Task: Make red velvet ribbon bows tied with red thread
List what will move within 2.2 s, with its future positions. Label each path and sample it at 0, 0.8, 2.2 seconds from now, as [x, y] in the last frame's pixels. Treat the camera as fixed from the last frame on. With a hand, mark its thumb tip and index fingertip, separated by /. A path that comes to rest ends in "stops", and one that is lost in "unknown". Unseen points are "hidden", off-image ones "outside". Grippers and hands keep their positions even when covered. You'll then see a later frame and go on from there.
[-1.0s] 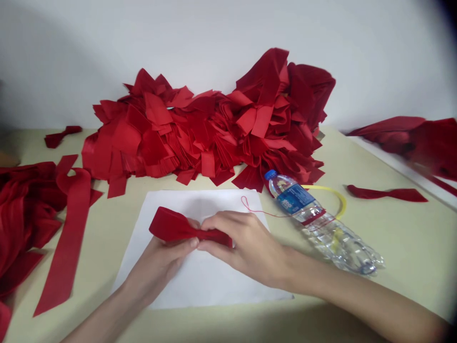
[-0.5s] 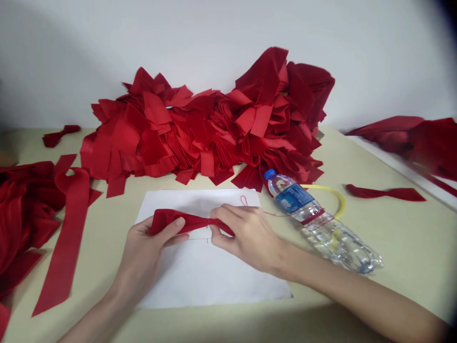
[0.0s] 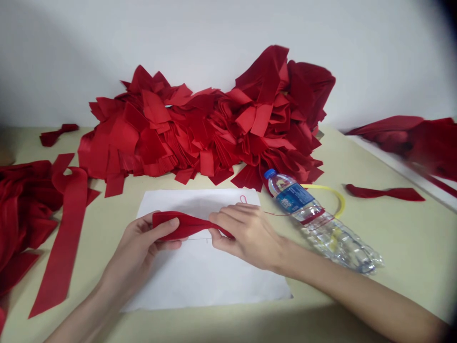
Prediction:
left hand: [181, 219]/[178, 221] [177, 219]/[180, 211] [175, 223]/[176, 213]
right hand: [215, 226]/[212, 226] [213, 234]/[212, 221] [237, 206]/[230, 196]

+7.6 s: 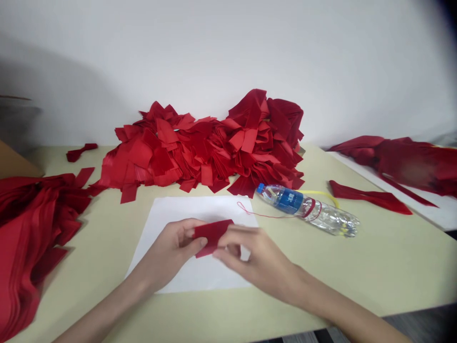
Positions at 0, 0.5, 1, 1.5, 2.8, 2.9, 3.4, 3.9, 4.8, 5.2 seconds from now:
red velvet ribbon strip: [213, 236] [212, 233] [213, 210] [214, 211] [214, 204] [214, 204] [207, 206] [209, 220] [201, 224] [211, 233]
left hand: [212, 242]/[222, 230] [188, 235]/[196, 216] [180, 214]/[175, 213] [181, 219]/[178, 209] [183, 216]/[181, 204] [183, 216]/[181, 203] [172, 216]/[171, 204] [202, 234]/[205, 225] [151, 207]/[142, 211] [147, 195]/[147, 212]
right hand: [217, 248]/[222, 252] [234, 236]/[244, 243] [246, 209]/[249, 212] [246, 204]/[250, 207] [252, 194]/[257, 198] [252, 194]/[258, 198] [246, 199]/[253, 203] [203, 233]/[208, 228] [242, 209]/[242, 197] [275, 220]/[273, 209]

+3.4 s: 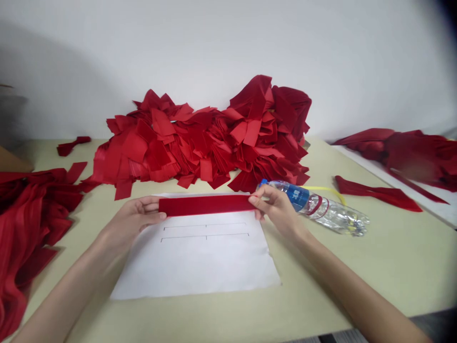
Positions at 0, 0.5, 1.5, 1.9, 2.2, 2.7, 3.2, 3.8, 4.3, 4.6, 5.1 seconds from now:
red velvet ribbon strip: [206, 204] [208, 220] [199, 225] [211, 234] [224, 233] [224, 233] [224, 234] [209, 235] [209, 238] [208, 238] [203, 239]
left hand: [169, 215]/[167, 201] [201, 235]/[204, 225] [144, 206]/[134, 211] [140, 193]/[141, 211] [193, 232]/[204, 229] [197, 231]/[202, 229] [198, 232]/[202, 232] [199, 233]/[203, 241] [198, 240]/[200, 242] [198, 240]/[204, 241] [190, 240]/[201, 229]
right hand: [249, 196]/[256, 201] [202, 234]/[207, 228] [245, 209]/[245, 195] [279, 219]/[277, 206] [275, 222]/[272, 209] [273, 222]/[270, 210] [275, 221]/[275, 204] [218, 247]/[213, 232] [223, 243]/[215, 239] [221, 244]/[213, 239] [210, 246]/[209, 249]

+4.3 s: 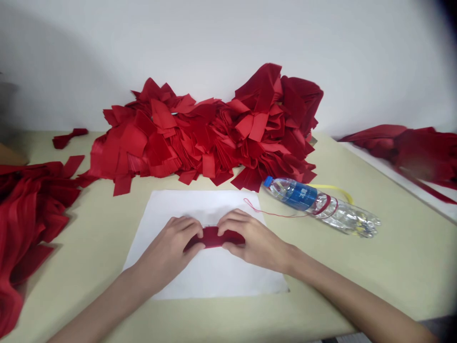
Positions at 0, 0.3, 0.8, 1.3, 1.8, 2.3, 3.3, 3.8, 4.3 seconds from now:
red velvet ribbon strip: [211, 237] [211, 238] [205, 238] [204, 218] [205, 216] [206, 214] [215, 215] [212, 216] [211, 217]
left hand: [200, 239]/[202, 242] [201, 239]/[206, 240] [192, 240]/[203, 228] [178, 249]/[183, 202] [178, 248]/[182, 195] [176, 238]/[181, 197] [205, 207]/[205, 213] [210, 209]/[210, 216] [209, 209]/[209, 219]
right hand: [226, 243]/[219, 238] [224, 244]/[216, 239] [213, 246]/[212, 249] [211, 223]/[209, 230] [213, 219]/[212, 225] [229, 189]/[224, 191] [229, 204]/[225, 207] [217, 220]/[213, 215] [217, 220]/[216, 222]

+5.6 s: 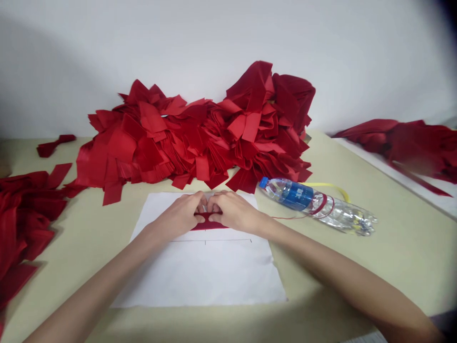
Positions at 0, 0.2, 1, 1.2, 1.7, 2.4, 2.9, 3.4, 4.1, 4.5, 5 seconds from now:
red velvet ribbon strip: [207, 221] [207, 222] [208, 218] [209, 233] [207, 231] [207, 230] [205, 228] [206, 229] [208, 229] [206, 230] [208, 237]
left hand: [202, 216]/[206, 211] [203, 216]/[206, 212] [197, 226]/[207, 231] [202, 239]/[206, 247] [202, 228]/[207, 240] [199, 221]/[203, 233] [200, 220]/[205, 228] [195, 232]/[200, 238] [203, 236]/[200, 246] [204, 230]/[203, 237] [202, 232]/[202, 244]
right hand: [213, 217]/[212, 216] [214, 216]/[212, 214] [218, 226]/[215, 230] [219, 238]/[219, 245] [213, 234]/[212, 235] [212, 226]/[212, 228] [212, 224]/[212, 226] [214, 227]/[216, 231] [214, 236]/[212, 233] [210, 230]/[214, 228] [215, 234]/[211, 237]

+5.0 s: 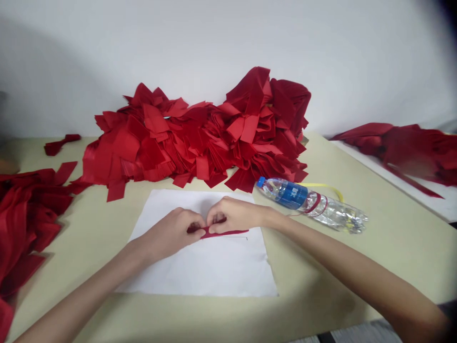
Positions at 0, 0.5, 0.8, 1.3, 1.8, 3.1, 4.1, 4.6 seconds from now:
red velvet ribbon strip: [206, 232] [208, 233] [208, 233] [208, 231] [208, 228] [199, 227] [199, 225] [203, 229]
red thread: [289, 214] [289, 214] [289, 214] [289, 214] [289, 214] [244, 205] [236, 213] [231, 217]
left hand: [201, 227]/[201, 238] [198, 237]/[199, 244] [196, 240]/[205, 240] [200, 235]/[197, 244] [203, 228]/[201, 236] [199, 222]/[204, 232] [199, 221]/[205, 224] [201, 227]/[210, 225]
right hand: [213, 229]/[209, 232] [214, 234]/[217, 236] [218, 235]/[214, 235] [212, 232]/[218, 232] [210, 228]/[216, 225] [247, 202]/[244, 206] [236, 208]/[235, 212] [221, 220]/[216, 225]

